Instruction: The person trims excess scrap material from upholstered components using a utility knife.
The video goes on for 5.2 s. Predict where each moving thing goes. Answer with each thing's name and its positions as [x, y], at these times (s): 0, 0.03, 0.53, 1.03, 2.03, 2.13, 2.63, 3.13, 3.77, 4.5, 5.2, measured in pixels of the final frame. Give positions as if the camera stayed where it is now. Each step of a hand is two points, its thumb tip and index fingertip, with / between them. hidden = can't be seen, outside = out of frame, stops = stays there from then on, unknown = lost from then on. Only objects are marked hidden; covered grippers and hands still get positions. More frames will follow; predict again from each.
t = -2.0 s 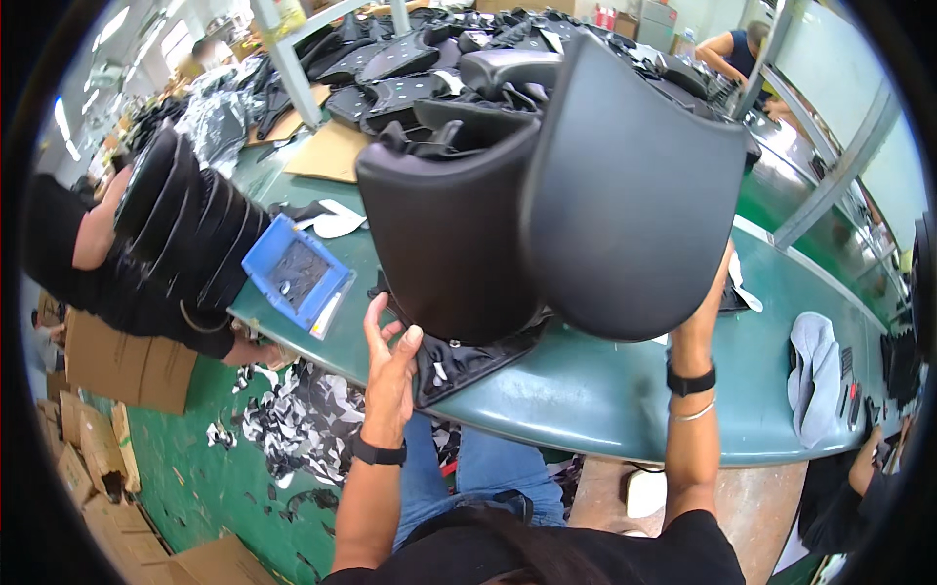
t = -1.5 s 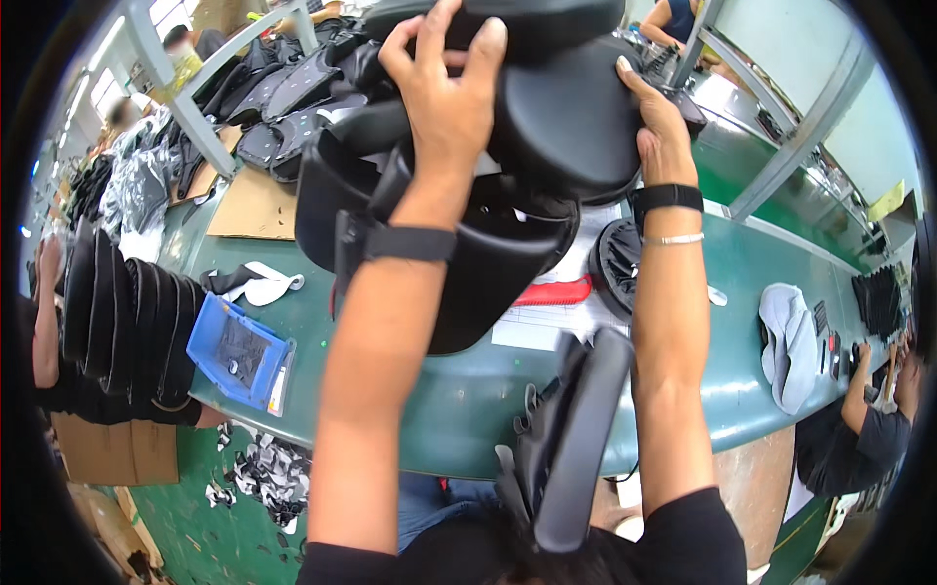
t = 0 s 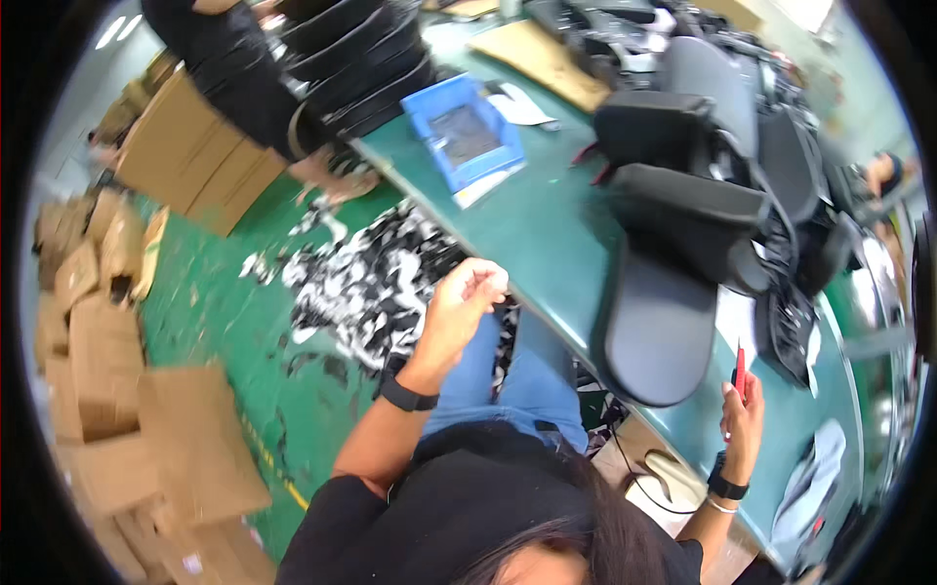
red utility knife: [741, 371] [749, 374] [739, 344] [803, 333] [773, 357] [802, 315] [837, 345] [842, 359] [725, 320] [715, 292] [696, 347]
black upholstered seat pad: [662, 322] [662, 322] [646, 331] [721, 319] [649, 332] [649, 332] [649, 332] [649, 332] [649, 332] [626, 320] [637, 317]
black upholstered seat pad: [685, 216] [685, 216] [724, 227] [758, 73] [695, 238] stops
black upholstered seat pad: [651, 132] [651, 132] [651, 132] [651, 132] [651, 132] [651, 132] [615, 69] [752, 94] [761, 141] hidden hidden
black upholstered seat pad: hidden hidden [767, 208] [767, 208] [767, 208] [767, 208] [762, 305] [787, 335] stops
left hand: [492, 272]/[496, 271] [512, 275]/[510, 264] [682, 245]/[699, 184] [767, 72]/[730, 50] [593, 289]/[581, 243] [608, 235]/[589, 155] [579, 82]/[538, 42] [730, 38]/[723, 50] [618, 337]/[642, 306] [620, 367]/[643, 350] [634, 342]/[658, 329]
right hand: [726, 384]/[735, 373] [732, 388]/[743, 376] [683, 346]/[700, 335] [735, 396]/[773, 355] [691, 390]/[721, 362] [705, 358]/[750, 329] [795, 369]/[823, 357] [822, 373]/[824, 378] [683, 376]/[691, 360] [686, 375]/[684, 322] [685, 426]/[688, 376]

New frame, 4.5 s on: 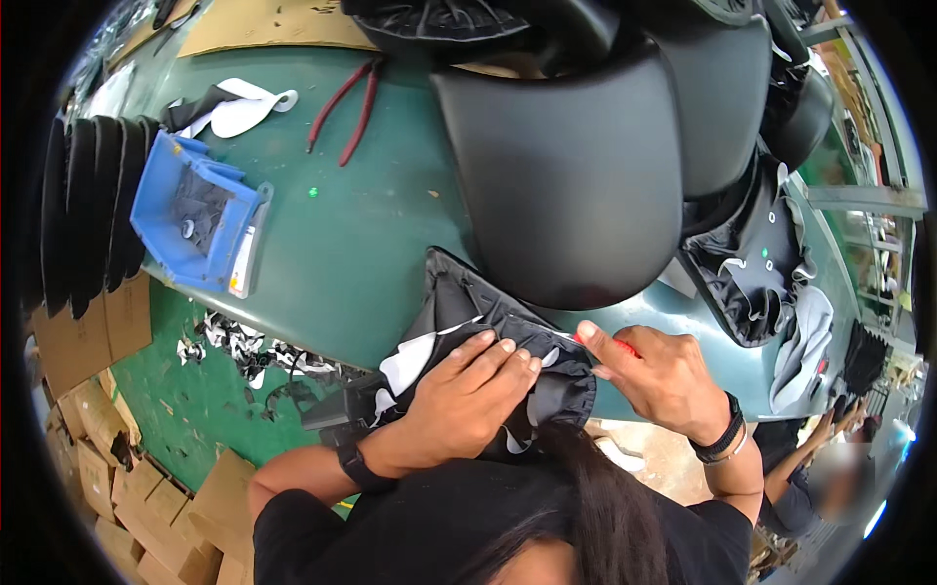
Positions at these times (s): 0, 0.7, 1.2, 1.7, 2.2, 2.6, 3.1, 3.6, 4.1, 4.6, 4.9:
red utility knife: [609, 345] [597, 382] [614, 356] [595, 406] [607, 386] [585, 421] [568, 382] [569, 391] [554, 327] [554, 385] [547, 368]
black upholstered seat pad: [490, 358] [501, 360] [494, 359] [508, 350] [475, 386] [489, 430] [445, 402] [441, 412] [410, 443] [396, 399] [420, 383]
black and white scrap strip: hidden hidden hidden [474, 343] [507, 364] [532, 379] [496, 373] [508, 381] [437, 359] [434, 347] [438, 356]
left hand: [511, 394]/[535, 365] [519, 362]/[548, 330] [536, 366]/[506, 370] [461, 342]/[431, 360] [548, 385]/[519, 371] [521, 350]/[486, 368] [517, 399]/[473, 387] [502, 378]/[446, 388] [411, 363]/[405, 376] [400, 314]/[364, 330] [488, 359]/[463, 353]
right hand: [607, 370]/[582, 322] [623, 418]/[609, 369] [624, 387]/[620, 332] [602, 436]/[602, 388] [603, 411]/[606, 360] [578, 450]/[599, 402] [581, 411]/[583, 362] [577, 427]/[579, 380] [569, 357]/[555, 299] [557, 417]/[561, 365] [557, 400]/[558, 345]

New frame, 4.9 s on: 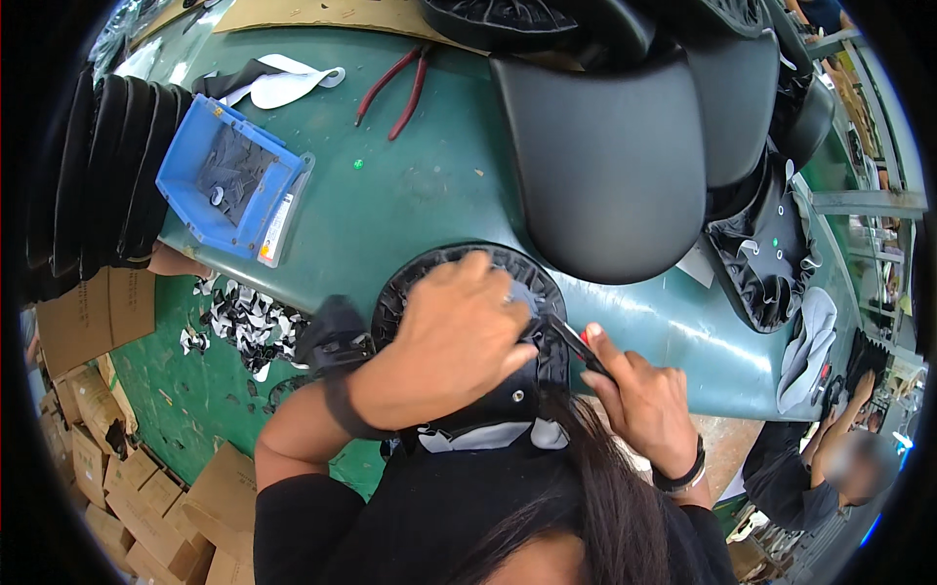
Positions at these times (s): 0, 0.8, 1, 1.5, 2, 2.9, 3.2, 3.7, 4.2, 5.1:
red utility knife: [580, 347] [600, 394] [597, 363] [594, 376] [577, 324] [536, 364] [538, 365] [528, 403] [585, 342] [566, 393]
black upholstered seat pad: [468, 348] [486, 356] [487, 346] [485, 334] [470, 320] [454, 324] [441, 336] [444, 320] [456, 409] [472, 357]
black and white scrap strip: [505, 306] [506, 332] [512, 329] [526, 323] [528, 271] [520, 322] [395, 262] [459, 326] [468, 381] [428, 402]
left hand: [530, 331]/[505, 325] [523, 300]/[490, 320] [562, 343]/[534, 329] [551, 294]/[500, 310] [548, 258]/[532, 261] [570, 222]/[539, 262] [498, 369]/[470, 348] [463, 302]/[438, 284] [476, 388]/[439, 378] [512, 361]/[454, 367]
right hand: [588, 379]/[592, 323] [601, 414]/[601, 367] [612, 393]/[609, 347] [586, 403]/[607, 353] [575, 353]/[595, 302] [542, 391]/[545, 339] [536, 394]/[538, 342] [542, 433]/[540, 389] [604, 367]/[591, 322] [573, 418]/[581, 368]

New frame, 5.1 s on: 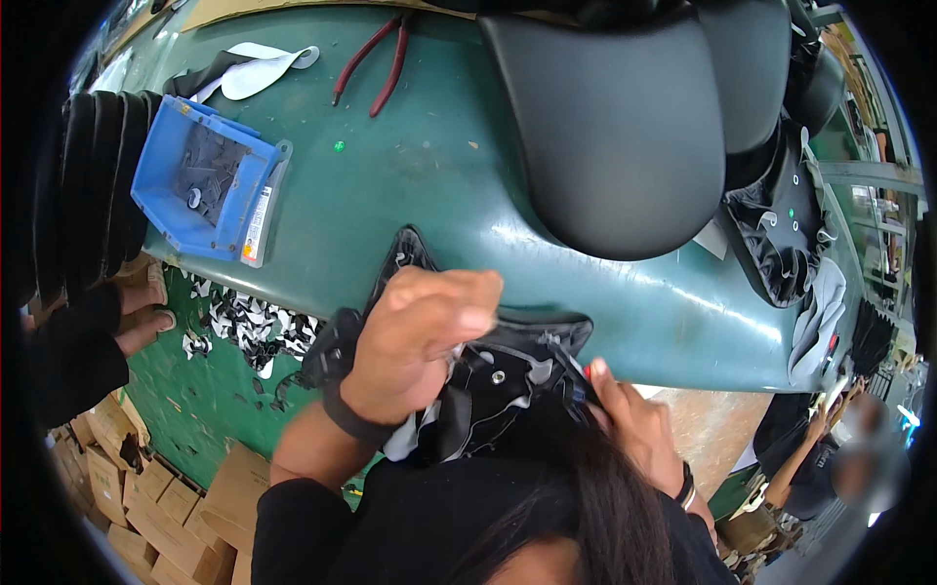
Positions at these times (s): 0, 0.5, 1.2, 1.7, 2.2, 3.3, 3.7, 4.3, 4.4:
red utility knife: [578, 380] [579, 325] [592, 317] [749, 214] [629, 366] [669, 325] [652, 323] [656, 357] [664, 351]
black upholstered seat pad: [476, 366] [457, 327] [442, 379] [315, 74] hidden hidden hidden hidden hidden
black upholstered seat pad: [611, 132] [611, 132] [611, 132] [611, 132] [566, 179] [517, 281] [549, 300] [630, 281] [581, 310]
black and white scrap strip: [432, 409] [440, 372] [384, 363] [441, 422] hidden hidden hidden hidden hidden
black and white scrap strip: hidden hidden hidden hidden hidden hidden hidden [630, 226] [625, 297]
left hand: [522, 358]/[458, 367] [483, 248]/[465, 272] [374, 299]/[372, 274] [413, 374]/[433, 322] [494, 209]/[506, 178] [554, 314]/[584, 276] [608, 273]/[603, 260] [597, 123]/[587, 166] [627, 240]/[592, 232]
right hand: [587, 406]/[594, 353] [586, 368]/[590, 310] [573, 340]/[592, 304] [720, 221]/[732, 192] [624, 361]/[644, 323] [671, 355]/[653, 307] [659, 357]/[662, 302] [645, 376]/[660, 318] [648, 374]/[662, 318]

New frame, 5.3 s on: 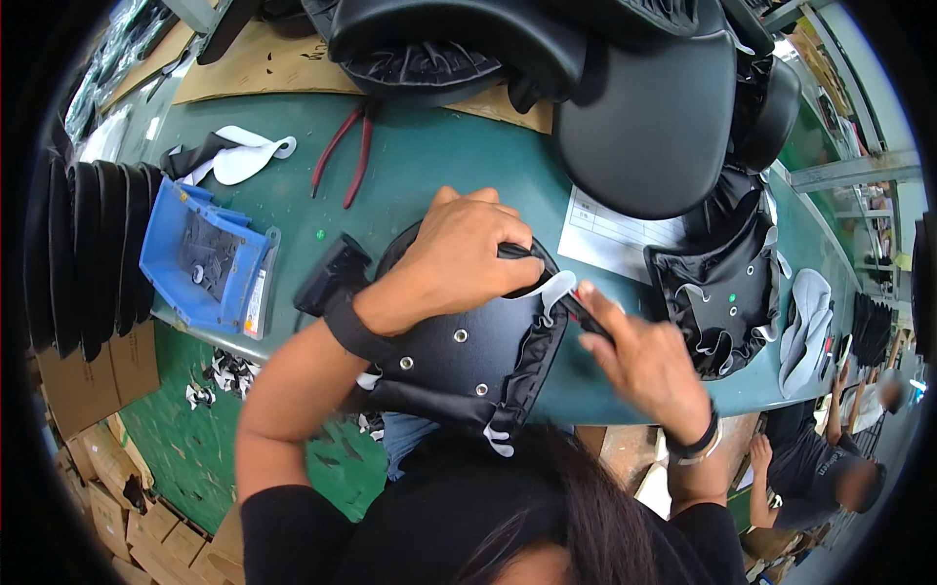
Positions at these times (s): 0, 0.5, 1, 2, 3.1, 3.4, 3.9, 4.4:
red utility knife: [586, 314] [583, 323] [597, 354] [603, 383] [584, 316] [580, 322] [583, 384] [579, 391]
black upholstered seat pad: [466, 333] [474, 328] [467, 324] [482, 328] [440, 327] [446, 327] [451, 322] [439, 317]
black and white scrap strip: [527, 271] [514, 268] [434, 303] [527, 312] [541, 283] [515, 276] [504, 319] [468, 298]
left hand: [528, 269]/[502, 267] [528, 314]/[507, 298] [543, 346]/[530, 337] [573, 244]/[544, 281] [536, 285]/[509, 273] [566, 270]/[536, 273] [546, 288]/[527, 277] [505, 262]/[480, 267]
right hand: [585, 346]/[585, 286] [589, 357]/[587, 301] [611, 384]/[601, 331] [597, 403]/[602, 352] [585, 349]/[595, 295] [571, 333]/[581, 285] [592, 404]/[578, 360] [581, 415]/[593, 368]

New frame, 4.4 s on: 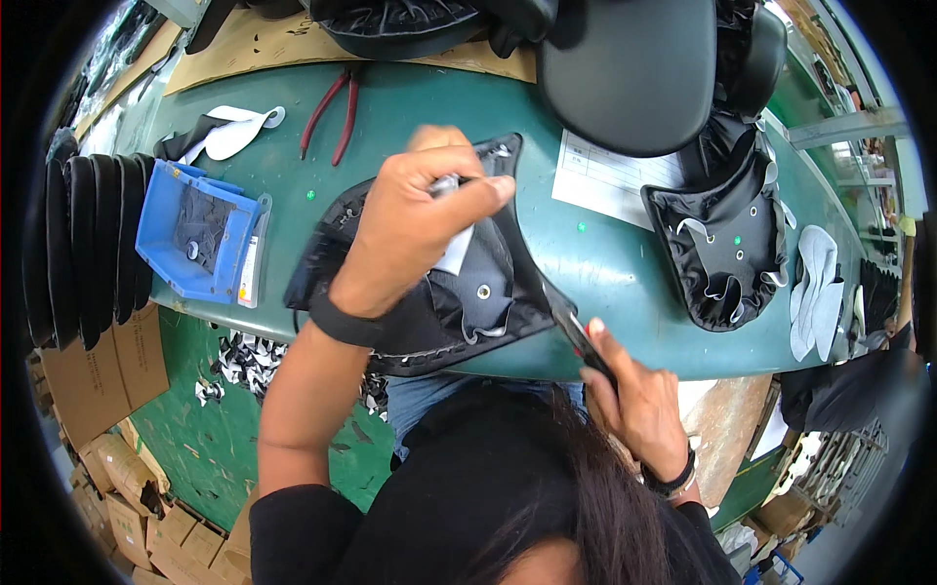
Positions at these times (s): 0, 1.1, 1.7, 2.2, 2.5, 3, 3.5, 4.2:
red utility knife: [584, 345] [541, 275] [607, 293] [658, 227] [641, 180] [662, 248] [653, 316] [668, 240]
black upholstered seat pad: [432, 271] [473, 339] [464, 326] hidden outside stops
black upholstered seat pad: [417, 23] [417, 23] [417, 23] [417, 23] outside [513, 317] [507, 337] [507, 337]
black and white scrap strip: [457, 241] [464, 339] [323, 333] hidden hidden hidden hidden hidden
left hand: [493, 201]/[468, 210] [492, 284]/[463, 289] [314, 396]/[292, 374] [157, 46]/[218, 20] outside [450, 382]/[467, 379] [503, 366]/[512, 320] [557, 135]/[560, 112]
right hand: [588, 372]/[597, 318] [565, 313]/[555, 252] [567, 321]/[587, 286] [624, 247]/[637, 208] [619, 200]/[620, 157] [641, 268]/[647, 231] [635, 339]/[646, 291] [659, 265]/[669, 222]

